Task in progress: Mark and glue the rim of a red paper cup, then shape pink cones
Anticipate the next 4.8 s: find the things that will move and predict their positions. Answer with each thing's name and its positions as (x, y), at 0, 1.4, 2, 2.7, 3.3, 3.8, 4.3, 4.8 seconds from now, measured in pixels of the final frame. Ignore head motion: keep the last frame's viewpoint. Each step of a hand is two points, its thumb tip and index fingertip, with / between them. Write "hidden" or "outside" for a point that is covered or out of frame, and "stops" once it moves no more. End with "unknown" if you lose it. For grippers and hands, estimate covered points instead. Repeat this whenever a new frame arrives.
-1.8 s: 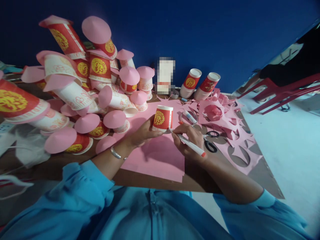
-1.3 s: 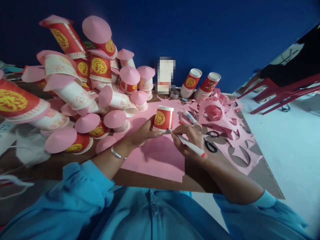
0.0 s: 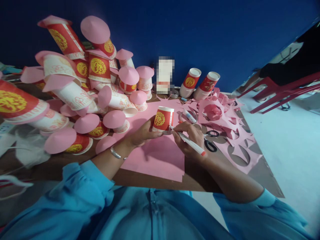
left hand: (165, 134)/(168, 120) (165, 133)/(167, 118) (166, 133)/(167, 119) (160, 128)/(163, 113) (166, 130)/(163, 113) (164, 131)/(165, 117) (167, 133)/(166, 116) (169, 133)/(167, 118)

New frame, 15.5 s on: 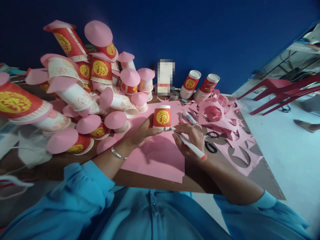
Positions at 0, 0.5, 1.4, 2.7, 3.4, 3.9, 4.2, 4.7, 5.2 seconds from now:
white marker with red end: (190, 145) (187, 145) (184, 147) (185, 147) (185, 147) (185, 147) (184, 147) (188, 146) (185, 146)
left hand: (164, 131)/(166, 116) (167, 134)/(166, 118) (169, 136)/(165, 119) (170, 138)/(166, 119) (170, 136)/(166, 120) (171, 136)/(166, 121) (171, 136)/(166, 120) (169, 133)/(166, 118) (167, 131)/(166, 117)
right hand: (172, 135)/(173, 134) (170, 137)/(170, 135) (169, 136)/(168, 138) (171, 134)/(170, 137) (170, 134)/(171, 138) (172, 134)/(171, 138) (170, 134)/(171, 139) (171, 134)/(172, 134) (170, 136)/(170, 135)

